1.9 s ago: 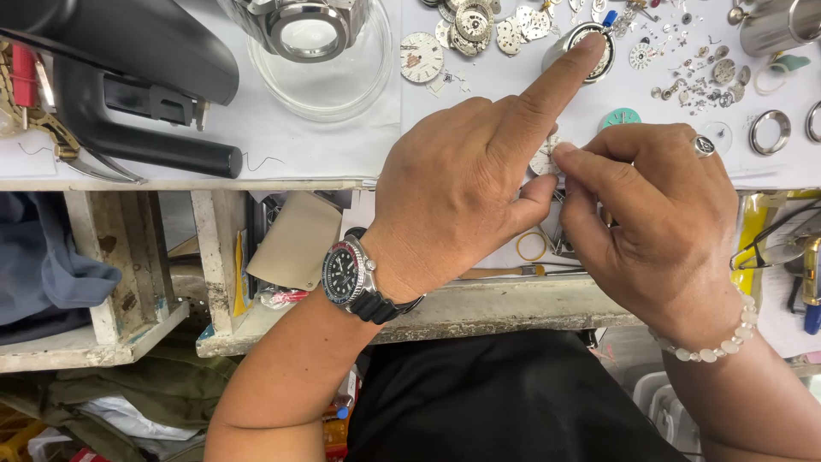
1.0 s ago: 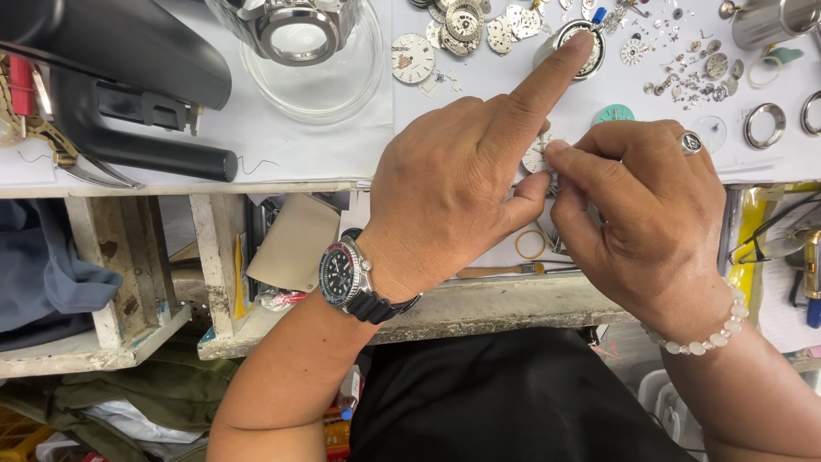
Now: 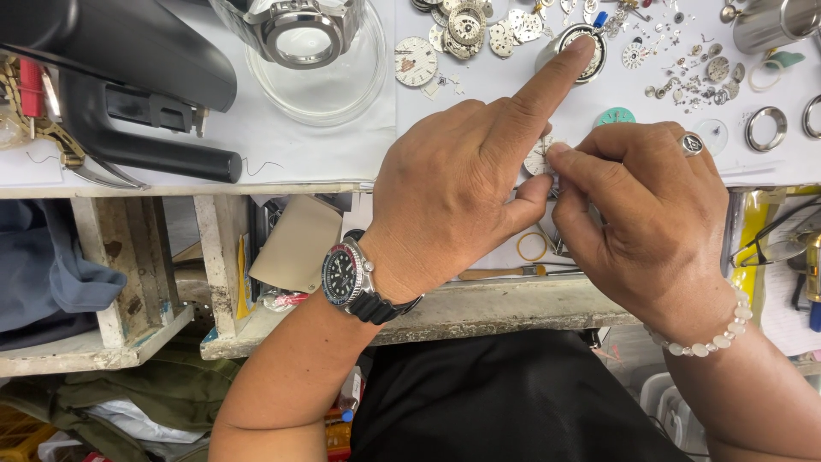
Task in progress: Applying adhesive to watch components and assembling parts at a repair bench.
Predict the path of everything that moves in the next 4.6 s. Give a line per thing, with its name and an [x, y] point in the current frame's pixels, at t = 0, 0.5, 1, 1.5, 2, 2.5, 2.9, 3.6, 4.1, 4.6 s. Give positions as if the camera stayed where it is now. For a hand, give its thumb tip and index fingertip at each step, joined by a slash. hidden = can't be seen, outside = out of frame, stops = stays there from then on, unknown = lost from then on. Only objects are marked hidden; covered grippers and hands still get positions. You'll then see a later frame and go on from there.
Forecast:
small white tissue wad: hidden hidden hidden [681, 225] hidden hidden hidden hidden [590, 232] [600, 162]
left hand: [530, 152]/[576, 67] [533, 158]/[574, 67] [534, 158]/[576, 68] [531, 161]/[590, 64] [592, 163]/[616, 99] [566, 151]/[625, 107] [559, 151]/[626, 105] [545, 158]/[597, 58] [553, 141]/[588, 56] [542, 159]/[569, 63]
right hand: [577, 165]/[558, 153] [575, 164]/[559, 153] [576, 163]/[561, 152] [716, 236]/[707, 221] [553, 268]/[552, 247] [543, 273]/[533, 254] [542, 270]/[537, 249] [546, 266]/[538, 255] [587, 236]/[598, 224] [618, 159]/[618, 153]

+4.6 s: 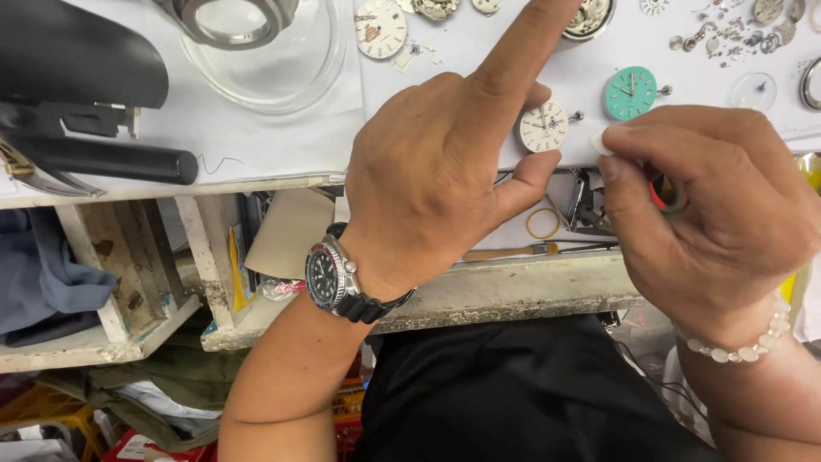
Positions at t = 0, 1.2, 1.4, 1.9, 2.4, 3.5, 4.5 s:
small white tissue wad: [599, 144] [562, 139] [559, 136] [576, 129] [566, 135] hidden hidden
left hand: [536, 138]/[550, 28] [517, 123]/[549, 32] [520, 128]/[553, 31] [518, 128]/[558, 28] [532, 119]/[559, 29] [557, 126]/[597, 97] [548, 133]/[611, 116]
right hand: [622, 139]/[620, 133] [579, 133]/[575, 132] [579, 134]/[572, 132] [597, 126]/[595, 125] [591, 131]/[582, 129] [537, 253]/[533, 243] [545, 257]/[537, 242]

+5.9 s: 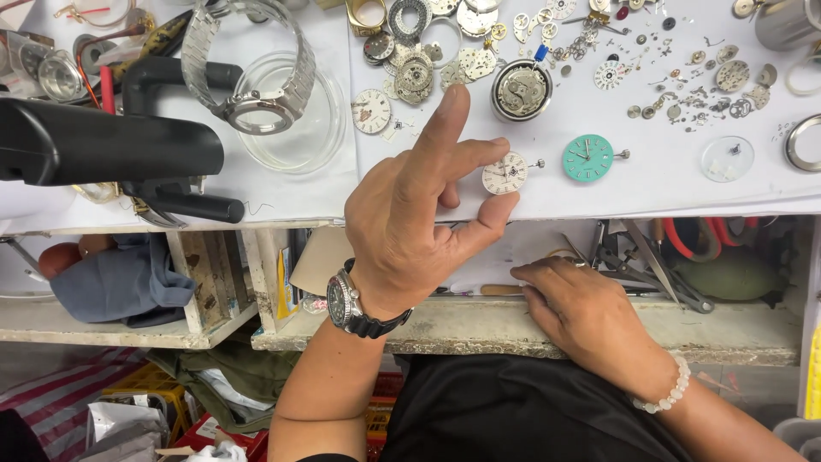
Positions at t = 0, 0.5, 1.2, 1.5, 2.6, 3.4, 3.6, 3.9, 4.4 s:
left hand: [509, 173]/[452, 116] [503, 174]/[457, 118] [502, 174]/[457, 105] [499, 178]/[461, 104] [525, 311]/[527, 296] [538, 324]/[532, 276] [539, 322]/[537, 268] [532, 303]/[526, 257] [548, 320]/[545, 299]
right hand: [529, 295]/[516, 274] [528, 293]/[517, 278] [534, 289]/[517, 273] [540, 284]/[531, 265] [553, 303]/[563, 285] [576, 296]/[575, 286] [576, 290]/[579, 274] [562, 305]/[572, 302] [561, 295]/[562, 294]

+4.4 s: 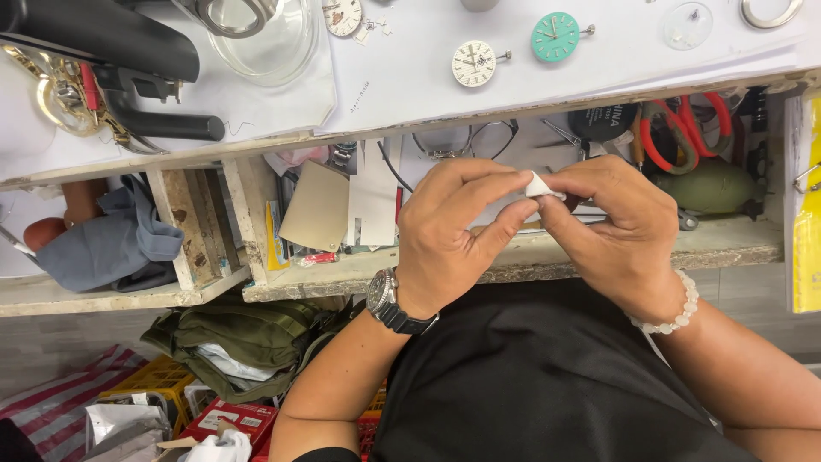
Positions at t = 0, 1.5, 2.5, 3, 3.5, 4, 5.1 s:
small white tissue wad: [539, 187] [543, 168] [561, 98] [468, 58] [488, 46] [482, 59] [462, 73]
left hand: [529, 199]/[524, 174] [530, 178]/[542, 151] [505, 190]/[463, 139] [452, 92]/[409, 28] [431, 76]/[412, 12] [457, 80]/[417, 5] [466, 65]/outside
right hand: [542, 188]/[543, 184] [553, 163]/[556, 174] [581, 94]/[584, 88] [486, 53]/[471, 47] [495, 50]/[492, 19] [495, 59]/[495, 38] [485, 57]/[472, 70]

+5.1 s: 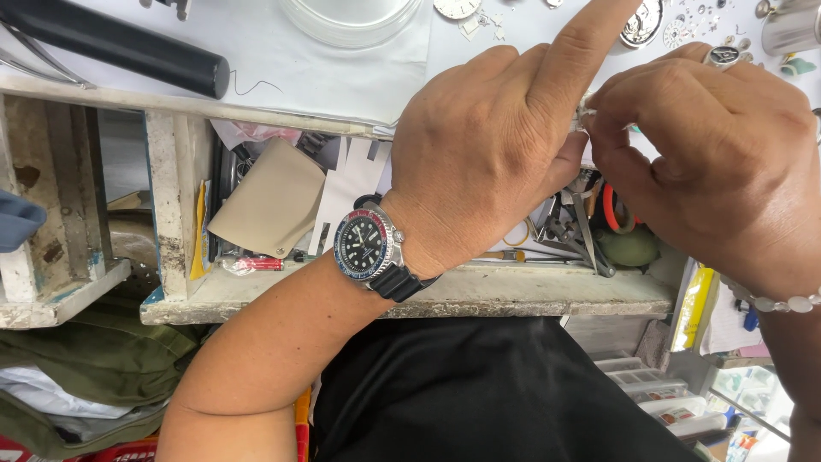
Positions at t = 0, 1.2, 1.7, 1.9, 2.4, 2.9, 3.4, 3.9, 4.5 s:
small white tissue wad: [585, 115] hidden hidden hidden [577, 118] [582, 113] [598, 104] [686, 165] hidden
left hand: [556, 99]/[622, 9] [544, 103]/[616, 9] [540, 87]/[619, 4] [539, 93]/[619, 8] [535, 92]/[617, 7] [546, 118]/[613, 7] [553, 119]/outside [557, 129]/[626, 8] [647, 141]/[697, 85]
right hand: [615, 107]/[610, 120] [627, 99]/[609, 142] [627, 97]/[607, 138] [629, 98]/[607, 137] [622, 105]/[602, 134] [613, 103]/[611, 130] [630, 96]/[627, 121] [689, 195]/[702, 180] [564, 258]/[567, 257]

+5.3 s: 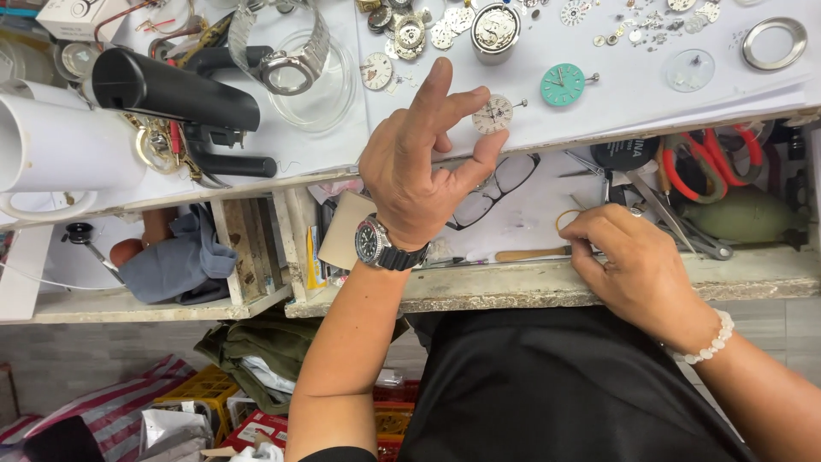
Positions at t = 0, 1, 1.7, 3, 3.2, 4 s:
left hand: [498, 120]/[442, 80] [492, 111]/[435, 58] [490, 107]/[432, 55] [493, 126]/[435, 100] [487, 117]/[438, 109] [489, 119]/[421, 98]
right hand: [581, 238]/[569, 234] [573, 240]/[554, 233] [577, 234]/[558, 223] [565, 247]/[557, 241] [566, 254]/[557, 247] [574, 245]/[560, 241]

